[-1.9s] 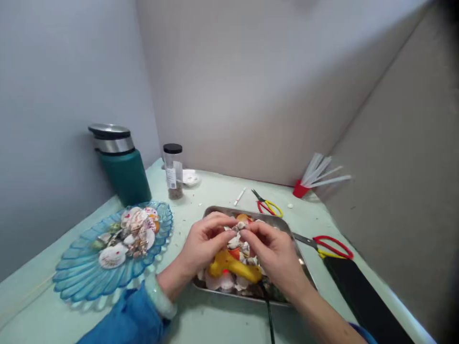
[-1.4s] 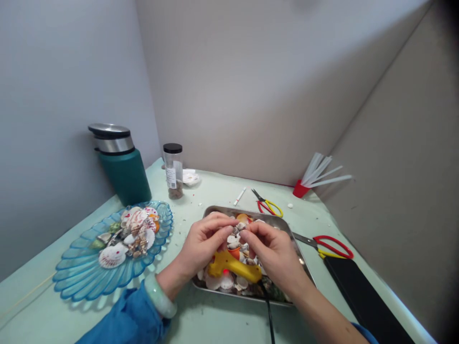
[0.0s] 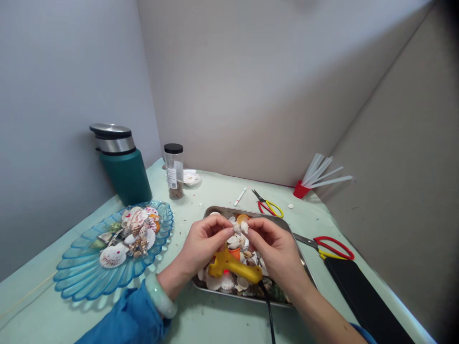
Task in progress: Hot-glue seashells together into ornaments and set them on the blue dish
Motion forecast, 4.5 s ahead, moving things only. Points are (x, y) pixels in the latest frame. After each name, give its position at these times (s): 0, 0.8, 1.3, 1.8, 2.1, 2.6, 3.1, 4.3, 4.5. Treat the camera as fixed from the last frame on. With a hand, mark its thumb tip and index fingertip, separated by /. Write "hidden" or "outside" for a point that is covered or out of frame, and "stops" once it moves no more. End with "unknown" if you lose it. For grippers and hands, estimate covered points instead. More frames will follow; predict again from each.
left hand: (238, 230)/(233, 231) (241, 235)/(236, 221) (240, 236)/(239, 224) (237, 231)/(240, 224) (237, 230)/(240, 219) (238, 233)/(241, 224) (238, 234)/(240, 226) (236, 230)/(236, 223) (237, 232)/(238, 223)
right hand: (246, 228)/(243, 229) (245, 230)/(243, 237) (242, 230)/(243, 239) (245, 228)/(247, 225) (244, 231)/(241, 225) (242, 233)/(240, 228) (242, 233)/(240, 229) (242, 231)/(243, 231) (243, 232)/(242, 236)

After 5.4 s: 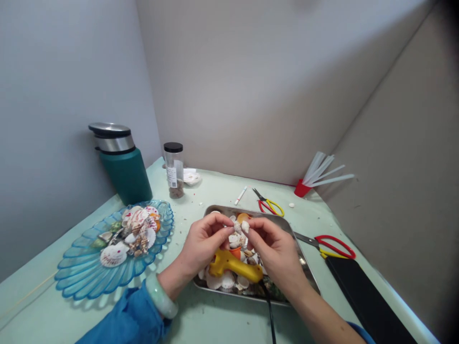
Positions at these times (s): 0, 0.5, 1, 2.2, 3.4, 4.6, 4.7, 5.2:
small white seashell ornament: (245, 226) (246, 226) (246, 228) (261, 224) (248, 230) (255, 224) (255, 224) (252, 227)
left hand: (237, 228)/(234, 227) (234, 227)/(234, 228) (232, 229)/(234, 230) (230, 227)/(233, 228) (239, 235)/(242, 234) stops
right hand: (247, 228)/(242, 228) (252, 230)/(248, 231) (257, 228)/(249, 229) (257, 225)/(257, 220) (247, 231)/(247, 231) (253, 221)/(254, 223) stops

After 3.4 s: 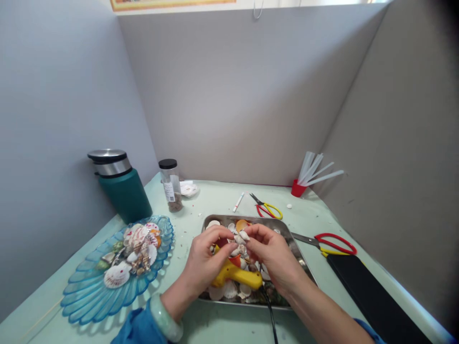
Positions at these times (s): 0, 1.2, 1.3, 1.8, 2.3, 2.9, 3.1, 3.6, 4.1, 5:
small white seashell ornament: (242, 237) (249, 230) (248, 230) (246, 233) (243, 238) (248, 248) (249, 255) (260, 265) (250, 253) (241, 242)
left hand: (235, 243)/(237, 241) (231, 238)/(234, 241) (231, 239)/(234, 241) (233, 241)/(236, 239) (236, 247)/(243, 232) (241, 256)/(244, 235) (244, 262)/(247, 238) (248, 270)/(252, 246) (245, 264)/(248, 243) (237, 251)/(244, 239)
right hand: (240, 238)/(242, 238) (246, 228)/(248, 229) (246, 228)/(248, 230) (244, 231)/(247, 232) (241, 235)/(242, 236) (244, 247)/(242, 247) (244, 252)/(242, 253) (259, 271)/(249, 268) (247, 258)/(242, 256) (239, 244)/(236, 247)

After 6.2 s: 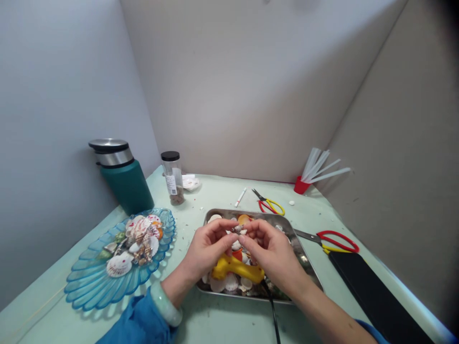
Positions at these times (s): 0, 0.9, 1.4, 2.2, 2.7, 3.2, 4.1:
right hand: (241, 237)/(241, 234) (239, 238)/(243, 237) (241, 230)/(239, 230) (248, 223)/(242, 243) (242, 230)/(244, 243) (242, 232)/(245, 245) (247, 231)/(243, 232)

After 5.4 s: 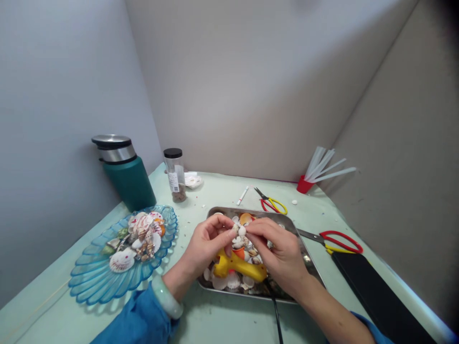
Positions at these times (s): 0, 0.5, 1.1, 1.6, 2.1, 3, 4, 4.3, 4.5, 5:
small white seashell ornament: (240, 229) (240, 229) (239, 231) (239, 232) (245, 224) (241, 225) (121, 242) (120, 242) (117, 244) hidden
left hand: (238, 230)/(233, 230) (237, 229)/(235, 228) (239, 231)/(235, 228) (240, 232)/(234, 230) (238, 229)/(235, 227) (237, 227)/(232, 230) (122, 237)/(122, 241) (121, 239)/(125, 240) (111, 240)/(116, 239) (171, 250)/(169, 260)
right hand: (252, 235)/(243, 236) (250, 233)/(243, 235) (249, 235)/(241, 237) (249, 236)/(241, 237) (249, 226)/(247, 227) (248, 228)/(244, 233) (252, 230)/(249, 228) (251, 233)/(247, 231) (249, 235)/(246, 236) (244, 275)/(248, 265)

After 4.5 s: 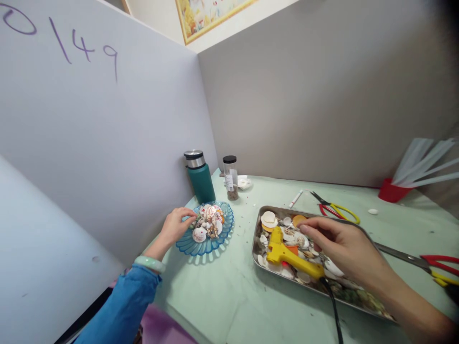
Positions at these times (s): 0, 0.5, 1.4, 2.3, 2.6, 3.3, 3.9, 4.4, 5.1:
yellow hot glue gun: (286, 254) (285, 253) (328, 230) (361, 216) (338, 232) (329, 241) stops
left hand: (196, 217)/(197, 218) (236, 227)/(234, 235) (289, 221)/(289, 212) (285, 220)/(282, 218) (285, 224)/(284, 222) (286, 220)/(282, 219) (283, 217)/(279, 218) (282, 218)/(282, 216) (285, 220)/(284, 218)
right hand: (302, 227)/(300, 230) (298, 263)/(303, 258) (345, 240)/(327, 230) (362, 246)/(363, 250) (328, 246)/(329, 249) (322, 253)/(319, 252) (321, 255)/(318, 253) (321, 253)/(318, 249) (322, 254)/(321, 255)

